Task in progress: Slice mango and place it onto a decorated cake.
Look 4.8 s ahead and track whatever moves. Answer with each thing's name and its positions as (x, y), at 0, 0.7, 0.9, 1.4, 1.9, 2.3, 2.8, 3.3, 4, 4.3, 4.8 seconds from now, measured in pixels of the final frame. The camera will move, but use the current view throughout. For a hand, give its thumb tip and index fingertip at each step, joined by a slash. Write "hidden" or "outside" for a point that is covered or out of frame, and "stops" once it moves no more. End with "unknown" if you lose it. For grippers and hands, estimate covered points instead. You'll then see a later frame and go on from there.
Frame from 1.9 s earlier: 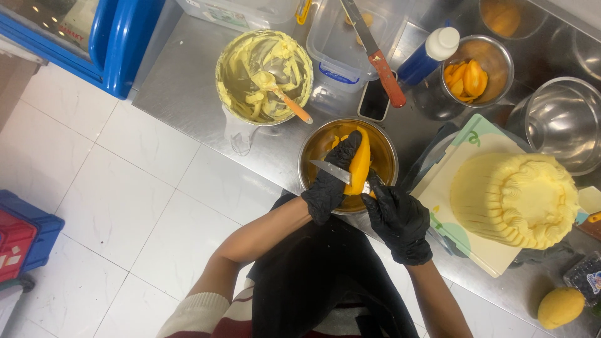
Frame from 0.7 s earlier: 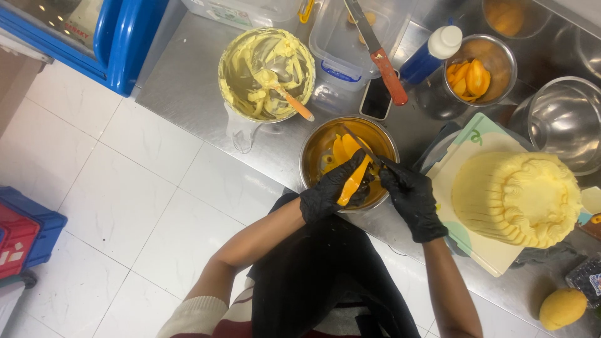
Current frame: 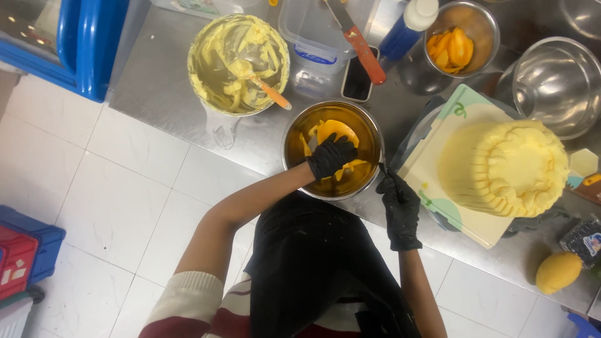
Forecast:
small knife with orange handle: (380, 167) (470, 225) (518, 223) (563, 213) (565, 217) (559, 202) (552, 200) (555, 194) (539, 197) (537, 192) (564, 160)
peeled mango slice: (349, 164) (386, 173) (481, 205) (529, 204) (535, 190) (541, 197) (540, 174) (531, 183) (555, 187) (517, 195) (509, 163)
left hand: (346, 156)/(351, 148) (396, 162)/(406, 161) (508, 202)/(524, 194) (542, 199)/(540, 203) (550, 186)/(566, 183) (563, 193)/(574, 185) (553, 171)/(573, 163) (531, 185)/(561, 165) (553, 188)/(582, 170) (517, 191)/(532, 179) (502, 167)/(531, 132)
right hand: (386, 185)/(386, 172) (476, 270)/(477, 235) (525, 259)/(537, 219) (558, 251)/outside (569, 251)/(587, 215) (551, 228)/(592, 197) (554, 223)/(569, 191) (548, 214)/(566, 185) (539, 224)/(564, 197) (533, 215)/(553, 188) (573, 168)/(560, 154)

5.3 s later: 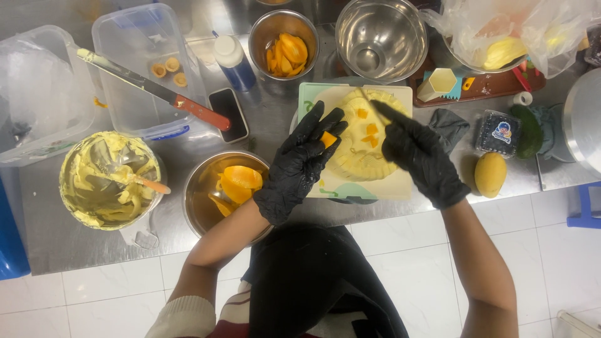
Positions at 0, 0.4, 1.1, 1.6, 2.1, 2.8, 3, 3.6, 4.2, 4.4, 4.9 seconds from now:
small knife with orange handle: (381, 119) (372, 151) (397, 125) (418, 124) (371, 211) (339, 215) (343, 217) (388, 151) (391, 111) (394, 106) (376, 118)
peeled mango slice: (328, 139) (371, 137) (375, 127) hidden hidden hidden hidden hidden hidden hidden hidden
thin mango strip: hidden hidden hidden hidden hidden (261, 217) (246, 212) (364, 155) (358, 133) (356, 126) (372, 123)
left hand: (320, 148)/(324, 105) (367, 142)/(373, 101) (374, 136)/(381, 99) (372, 126)/(389, 97) (266, 209)/(258, 202) (263, 204)/(267, 208) (254, 199)/(265, 200) (370, 140)/(387, 143) (367, 131)/(374, 109) (359, 126)/(367, 107) (366, 124)/(375, 118)
right hand: (394, 129)/(384, 107) (386, 176)/(385, 139) (405, 141)/(399, 117) (433, 143)/(421, 127) (390, 218)/(365, 207) (353, 222)/(331, 219) (358, 221)/(341, 224) (404, 176)/(408, 126) (393, 125)/(389, 98) (404, 115)/(393, 99) (389, 144)/(394, 107)

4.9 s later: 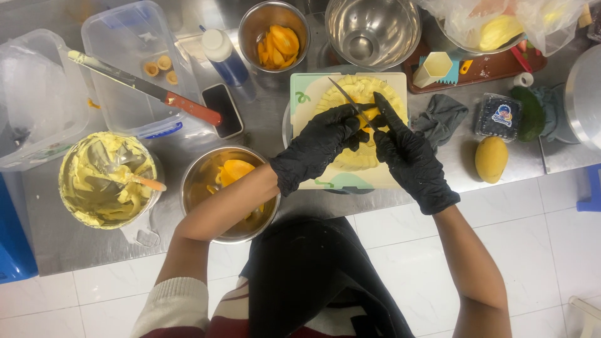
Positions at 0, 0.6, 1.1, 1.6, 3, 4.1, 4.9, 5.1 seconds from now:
small knife with orange handle: (363, 115) (377, 105) (363, 127) (366, 126) (397, 111) (373, 129) (389, 122) (391, 125)
thin mango strip: (362, 119) (345, 117) (360, 118) (367, 125) (356, 118) (375, 131) (364, 127) (353, 118)
left hand: (355, 121)/(365, 115) (340, 123)/(350, 102) (348, 123)/(361, 111) (363, 134)/(373, 132) (351, 118)/(367, 105) (368, 129)/(378, 125) (362, 126)/(373, 111) (345, 119)/(356, 96)
right hand: (378, 141)/(381, 103) (385, 118)/(379, 92) (380, 149)/(378, 109) (380, 149)/(383, 108) (410, 131)/(398, 117) (385, 154)/(391, 111) (401, 138)/(391, 110) (404, 141)/(394, 116)

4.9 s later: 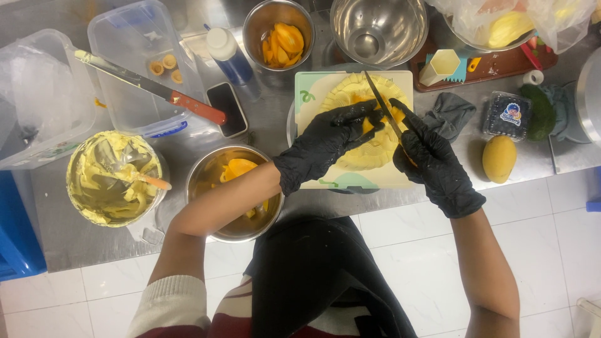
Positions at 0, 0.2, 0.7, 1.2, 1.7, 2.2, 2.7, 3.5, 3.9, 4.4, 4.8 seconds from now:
small knife with orange handle: (391, 120) (393, 124) (375, 129) (369, 124) (372, 109) (378, 107) (399, 104) (314, 214) (297, 217) (260, 209) (263, 210)
thin mango strip: (366, 126) (355, 117) (375, 118) (377, 121) hidden hidden hidden hidden hidden hidden hidden
peeled mango half: (240, 169) (240, 169) (240, 169) (240, 169) (240, 169) (240, 169) (240, 169) (250, 173) (236, 181) (213, 188) (212, 196)
left hand: (364, 124)/(375, 109) (346, 118)/(358, 94) (361, 122)/(374, 109) (358, 126)/(367, 123) (367, 123)/(376, 117) (360, 110)/(367, 91) (365, 108)/(370, 91) (250, 184)/(229, 173) (243, 184)/(242, 166) (197, 181)/(213, 169) (194, 183)/(211, 173)
right hand: (403, 136)/(394, 109) (406, 139)/(397, 114) (390, 155)/(390, 117) (381, 146)/(382, 106) (380, 134)/(372, 104) (391, 122)/(375, 118) (410, 116)/(387, 106) (327, 221)/(323, 215) (303, 222)/(293, 217) (271, 225)/(265, 205) (275, 227)/(268, 204)

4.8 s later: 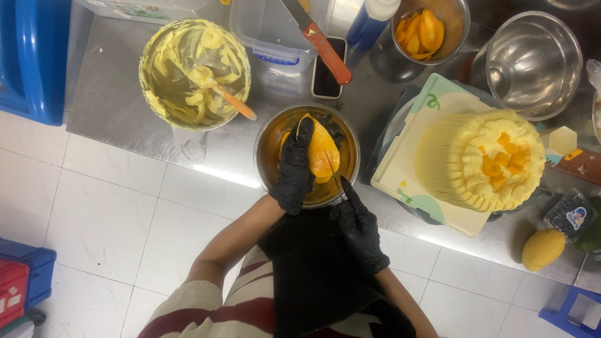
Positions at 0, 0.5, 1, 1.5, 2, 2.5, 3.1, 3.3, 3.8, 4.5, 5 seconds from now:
small knife with orange handle: (338, 185) (336, 182) (332, 175) (330, 191) (329, 184) (339, 177) (327, 182) (329, 179) (361, 192) (514, 169) (519, 177)
peeled mango half: (320, 149) (319, 168) (314, 154) (316, 149) (320, 162) (316, 160) (314, 144) (319, 150) (298, 156) (503, 174) (510, 160)
left hand: (304, 124)/(320, 123) (309, 136)/(327, 133) (307, 124)/(327, 125) (303, 120)/(322, 120) (314, 133)/(337, 130) (301, 129)/(325, 127) (301, 115)/(325, 107) (313, 131)/(326, 126) (302, 147)/(310, 146) (485, 149)/(485, 160) (483, 142)/(489, 153)
right hand: (342, 208)/(345, 181) (341, 193)/(348, 159) (342, 190)/(348, 157) (338, 212)/(349, 176) (338, 198)/(349, 165) (329, 184)/(345, 149) (336, 199)/(341, 172) (337, 196)/(341, 172) (366, 200)/(365, 176) (522, 203)/(539, 153) (537, 205)/(526, 167)

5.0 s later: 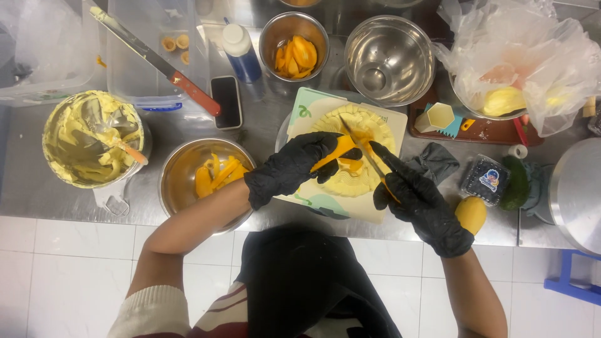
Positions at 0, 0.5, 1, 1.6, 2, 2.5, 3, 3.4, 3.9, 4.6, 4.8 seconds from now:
small knife with orange handle: (372, 161) (363, 152) (358, 175) (352, 164) (376, 163) (362, 168) (369, 150) (378, 152) (364, 182) (363, 162) (370, 172)
peeled mango half: (334, 153) (344, 165) (330, 161) (332, 176) (340, 179) (338, 176) (343, 156) (330, 157) (345, 165) (354, 166) (353, 176)
left hand: (332, 141)/(348, 146) (344, 146)/(361, 154) (324, 148)/(344, 139) (331, 159)/(348, 160) (346, 163)/(365, 167) (345, 153)/(359, 160) (356, 167)/(364, 144) (330, 152)/(352, 130) (340, 134)/(377, 139) (332, 133)/(372, 142) (334, 139)/(370, 153)
right hand: (389, 182)/(378, 151) (375, 173)/(371, 139) (370, 189)/(362, 155) (365, 182)/(360, 151) (392, 180)/(370, 157) (378, 192)/(375, 156) (381, 165)/(373, 144) (389, 166)/(377, 143) (377, 198)/(374, 165) (377, 183)/(378, 148) (384, 190)/(381, 155)

